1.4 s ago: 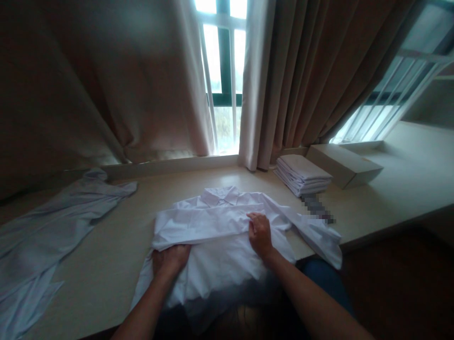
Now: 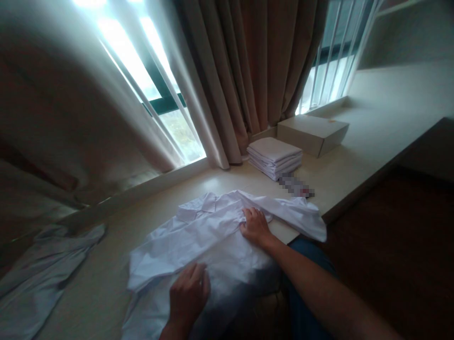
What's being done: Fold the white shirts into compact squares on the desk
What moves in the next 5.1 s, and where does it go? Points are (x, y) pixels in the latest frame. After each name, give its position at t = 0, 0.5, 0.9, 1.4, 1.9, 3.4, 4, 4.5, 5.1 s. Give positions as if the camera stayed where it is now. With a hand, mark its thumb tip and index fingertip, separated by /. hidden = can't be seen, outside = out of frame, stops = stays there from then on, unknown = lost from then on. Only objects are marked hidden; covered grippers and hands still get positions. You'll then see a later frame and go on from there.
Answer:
left hand: (204, 272)/(208, 268) (240, 223)/(241, 221) (236, 223)/(238, 223) (234, 221)/(236, 222) (232, 222)/(234, 222) (234, 223)/(236, 221) (231, 223)/(233, 222) (236, 224)/(238, 225) (235, 224)/(236, 224)
right hand: (244, 224)/(243, 212) (247, 216)/(245, 210) (245, 219)/(241, 217) (241, 221)/(238, 216) (237, 222)/(242, 219) (241, 221)/(244, 219) (241, 218)/(239, 218) (241, 221)/(242, 223) (248, 213)/(249, 218)

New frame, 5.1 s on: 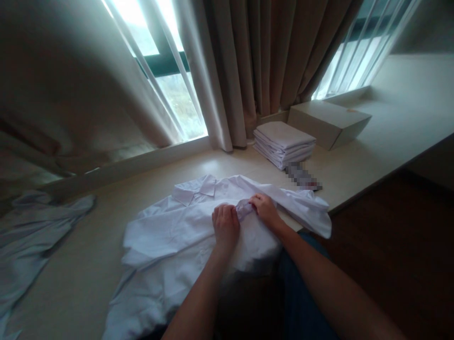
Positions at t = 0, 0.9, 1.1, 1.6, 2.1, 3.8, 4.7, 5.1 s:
right hand: (250, 201)/(251, 206) (240, 207)/(244, 211) (240, 209)/(245, 211) (245, 206)/(247, 207) (248, 213)/(251, 217) unknown

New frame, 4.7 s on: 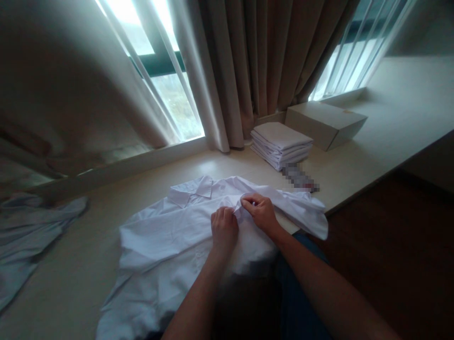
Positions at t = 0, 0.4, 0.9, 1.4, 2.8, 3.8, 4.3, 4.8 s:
white collared shirt: (199, 246) (199, 246) (200, 246) (202, 254) (182, 270) (185, 266) (184, 269) (180, 274)
left hand: (232, 215)/(235, 213) (231, 214)/(233, 211) (224, 217)/(223, 210) (225, 227)/(214, 219) (92, 300)/(76, 308) (101, 292)/(88, 296) (96, 297)/(88, 293) (127, 281)/(121, 265)
right hand: (244, 201)/(241, 202) (252, 206)/(249, 207) (256, 205)/(253, 207) (250, 206)/(256, 203) (240, 216)/(242, 207) (250, 217)/(249, 213) (240, 229)/(239, 223) (150, 249)/(148, 235)

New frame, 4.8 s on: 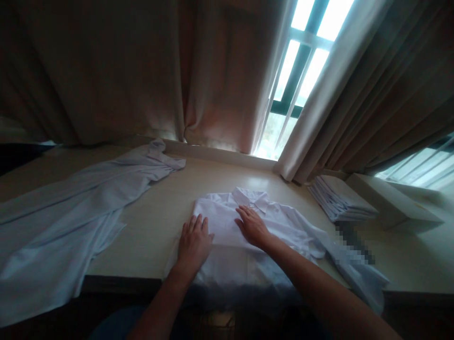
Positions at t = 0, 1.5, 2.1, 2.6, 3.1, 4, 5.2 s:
white collared shirt: (247, 252) (241, 249) (243, 248) (248, 245) (260, 240) (264, 239) (283, 238)
left hand: (211, 232)/(209, 219) (209, 238)/(199, 223) (211, 240)/(198, 225) (229, 240)/(224, 223) (238, 231)/(227, 217) (223, 225)/(215, 209) (267, 228)/(264, 218)
right hand: (237, 220)/(235, 209) (198, 208)/(198, 197) (217, 219)/(218, 201) (288, 241)/(288, 227) (290, 225)/(290, 213) (307, 250)/(303, 238) (356, 256)/(355, 250)

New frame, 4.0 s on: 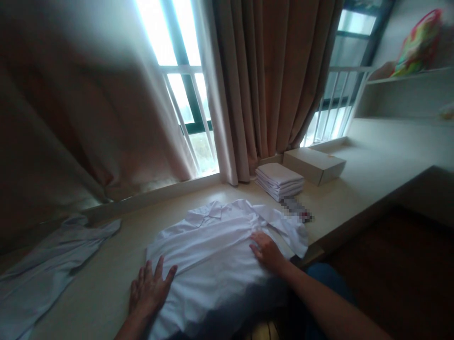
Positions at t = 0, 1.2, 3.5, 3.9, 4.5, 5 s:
white collared shirt: (216, 260) (228, 250) (213, 261) stops
left hand: (172, 270)/(161, 259) (216, 247)/(214, 238) (154, 248)/(154, 247) (149, 251)/(146, 254) (152, 275)/(142, 287) (172, 260)/(166, 247)
right hand: (253, 247)/(249, 238) (289, 229)/(291, 222) (251, 220)/(249, 219) (241, 213)/(241, 213) (247, 221)/(246, 211) (239, 233)/(237, 222)

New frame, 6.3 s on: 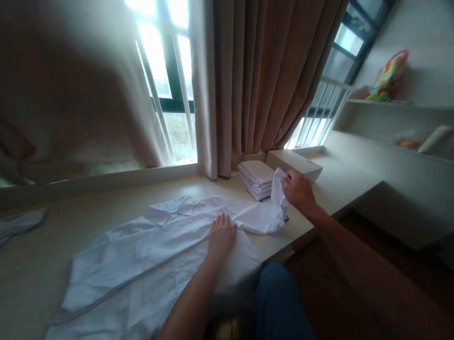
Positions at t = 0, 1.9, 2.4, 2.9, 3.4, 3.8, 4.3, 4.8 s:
white collared shirt: (176, 262) (159, 285) (172, 268) (180, 255) (183, 250) (178, 253) (176, 256) (178, 252)
left hand: (235, 225)/(230, 215) (88, 275)/(82, 279) (120, 251)/(111, 245) (225, 199)/(218, 205) (225, 198)/(220, 203) (212, 205)/(209, 204) (204, 210)/(200, 212) (230, 213)/(230, 202)
right hand: (284, 179)/(286, 180) (187, 226)/(186, 221) (235, 237)/(233, 222) (240, 231)/(238, 225) (239, 230)/(237, 231) (232, 229)/(231, 220) (221, 240)/(228, 223) (218, 240)/(226, 221)

